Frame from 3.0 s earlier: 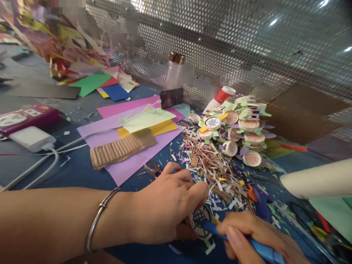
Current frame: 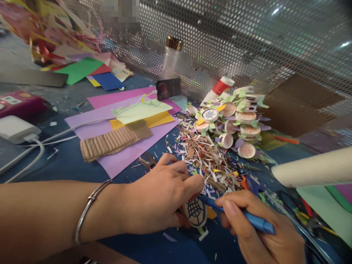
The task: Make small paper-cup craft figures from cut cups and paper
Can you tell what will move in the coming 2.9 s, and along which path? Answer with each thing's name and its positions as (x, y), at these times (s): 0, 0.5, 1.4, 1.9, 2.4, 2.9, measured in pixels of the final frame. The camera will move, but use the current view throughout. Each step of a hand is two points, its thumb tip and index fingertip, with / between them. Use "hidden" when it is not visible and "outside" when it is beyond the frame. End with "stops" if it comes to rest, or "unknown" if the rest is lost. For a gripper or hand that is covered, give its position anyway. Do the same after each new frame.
blue marker pen: (237, 213) (235, 215) (232, 224) (234, 227) (239, 234) (244, 234)
right hand: (227, 202)/(217, 210) (225, 204)/(216, 211) (223, 213)/(213, 220) (223, 215)/(213, 224) (226, 218)/(218, 233) (234, 218)/(224, 235)

